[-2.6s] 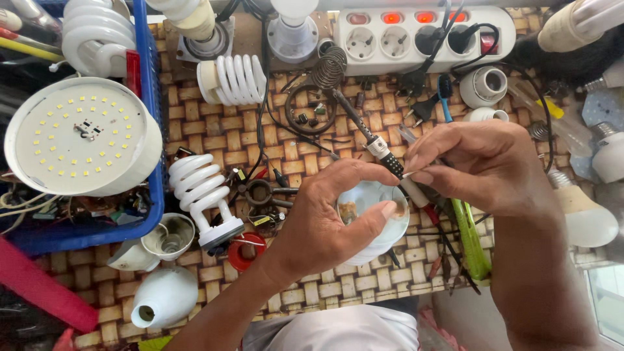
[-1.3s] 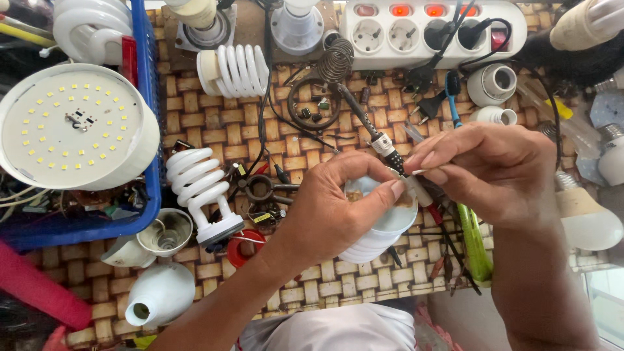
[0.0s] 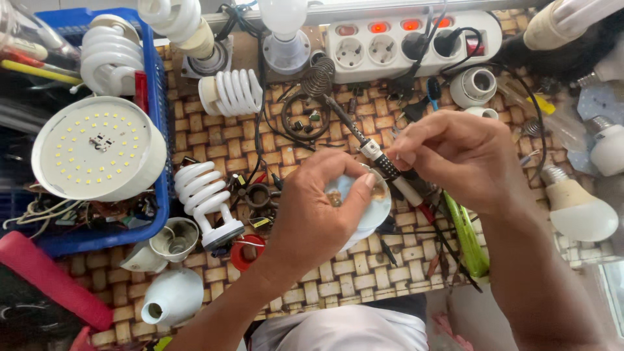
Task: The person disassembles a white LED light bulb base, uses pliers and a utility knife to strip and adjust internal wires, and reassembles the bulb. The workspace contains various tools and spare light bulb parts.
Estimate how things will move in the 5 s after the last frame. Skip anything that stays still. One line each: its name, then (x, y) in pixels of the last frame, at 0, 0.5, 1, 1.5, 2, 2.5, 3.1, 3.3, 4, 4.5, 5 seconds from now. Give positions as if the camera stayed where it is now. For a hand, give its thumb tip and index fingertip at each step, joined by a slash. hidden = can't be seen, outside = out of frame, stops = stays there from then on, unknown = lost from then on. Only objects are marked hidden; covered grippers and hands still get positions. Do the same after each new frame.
white spiral bulb with open base: (359, 207) (339, 203) (339, 203) (339, 203) (340, 203) (344, 203) (359, 215) (358, 218) (349, 217) stops
left hand: (368, 178)/(365, 185) (347, 169)/(348, 177) (346, 169)/(349, 178) (346, 170)/(349, 177) (346, 169)/(346, 179) (351, 172)/(350, 179) (370, 187)/(366, 193) (374, 194)/(374, 201) (364, 186)/(363, 203) (363, 186)/(358, 198) (367, 187)/(365, 200)
right hand: (400, 151)/(400, 154) (379, 130)/(370, 124) (393, 115)/(382, 114) (384, 118)/(374, 111) (393, 103)/(389, 99) (396, 121)/(395, 117) (376, 183)/(371, 177) (376, 179)/(377, 186) (388, 159)/(380, 154) (387, 157)/(379, 155) (382, 167)/(374, 166)

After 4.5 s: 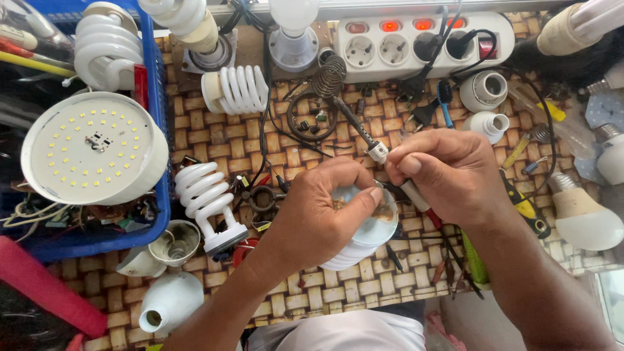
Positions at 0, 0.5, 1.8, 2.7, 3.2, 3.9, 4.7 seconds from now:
left hand: (376, 192)/(371, 204) (380, 193)/(378, 206) (380, 192)/(383, 207) (384, 194)/(377, 210) (383, 197)/(384, 207) (386, 195)/(392, 198) (379, 194)/(383, 196)
right hand: (402, 162)/(392, 160) (396, 172)/(387, 171) (397, 178)/(389, 176) (391, 184)/(387, 182) (390, 184)/(382, 185) (385, 185)/(383, 189) (387, 184)/(379, 174)

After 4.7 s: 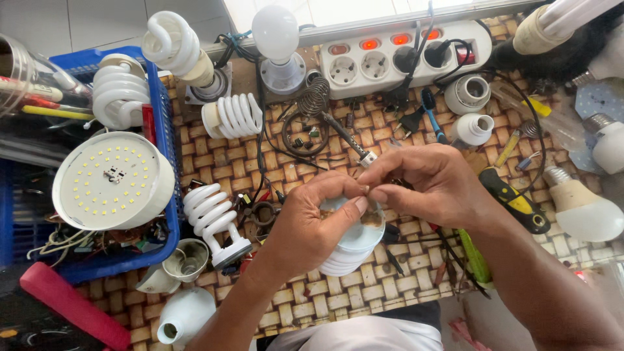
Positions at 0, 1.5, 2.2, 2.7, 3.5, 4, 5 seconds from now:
short thin wire piece: hidden hidden hidden (356, 171) (376, 182) (372, 186) (374, 187)
left hand: (365, 202)/(370, 204) (367, 207)/(370, 202) (357, 203)/(356, 209) (362, 203)/(362, 211) (365, 203)/(370, 213) (365, 203)/(366, 212) (364, 202)/(363, 210)
right hand: (372, 193)/(365, 184) (372, 188)/(370, 189) (384, 164)/(379, 176) (382, 175)/(366, 169) (381, 180)/(377, 175) (379, 181)/(374, 179) (381, 185)/(375, 179)

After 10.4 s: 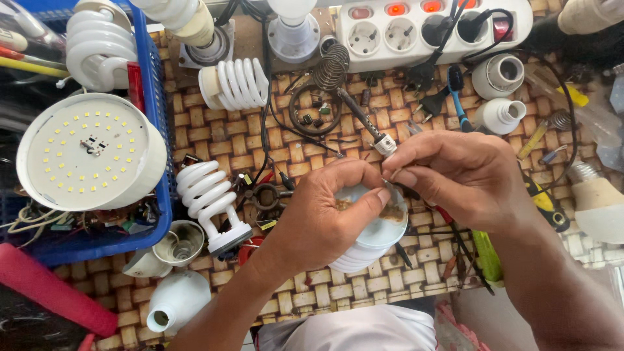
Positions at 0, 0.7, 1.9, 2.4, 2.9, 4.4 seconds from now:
white spiral bulb with open base: (371, 226) (368, 226) (375, 218) (354, 199) (339, 195) (363, 235)
left hand: (386, 193)/(384, 202) (386, 194)/(387, 197) (377, 174)/(378, 167) (325, 137)/(346, 146) (304, 133)/(331, 143) (323, 217)/(360, 190)
right hand: (400, 173)/(391, 169) (396, 190)/(385, 171) (404, 187)/(396, 178) (446, 108)/(437, 103) (417, 166)/(417, 146) (406, 170)/(410, 176)

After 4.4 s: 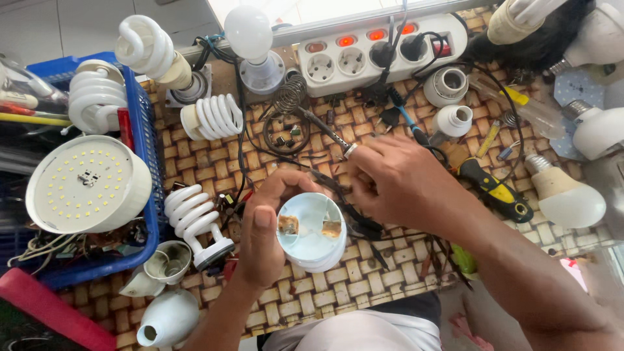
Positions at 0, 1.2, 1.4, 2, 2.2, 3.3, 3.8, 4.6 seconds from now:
white spiral bulb with open base: (311, 231) (319, 228) (328, 234) (329, 229) (330, 232) (322, 255) stops
left hand: (263, 214)/(314, 195) (277, 204)/(306, 199) (288, 187)/(313, 196) (334, 194)/(333, 186) (333, 187)/(335, 183) (336, 221)/(339, 213) (334, 225)/(336, 220) (332, 217)/(333, 212)
right hand: (363, 176)/(364, 180) (329, 184)/(322, 179) (333, 190)/(317, 170) (334, 177)/(331, 175) (335, 173)/(334, 176) (322, 198)/(326, 208) (321, 196)/(326, 204) (329, 188)/(326, 190)

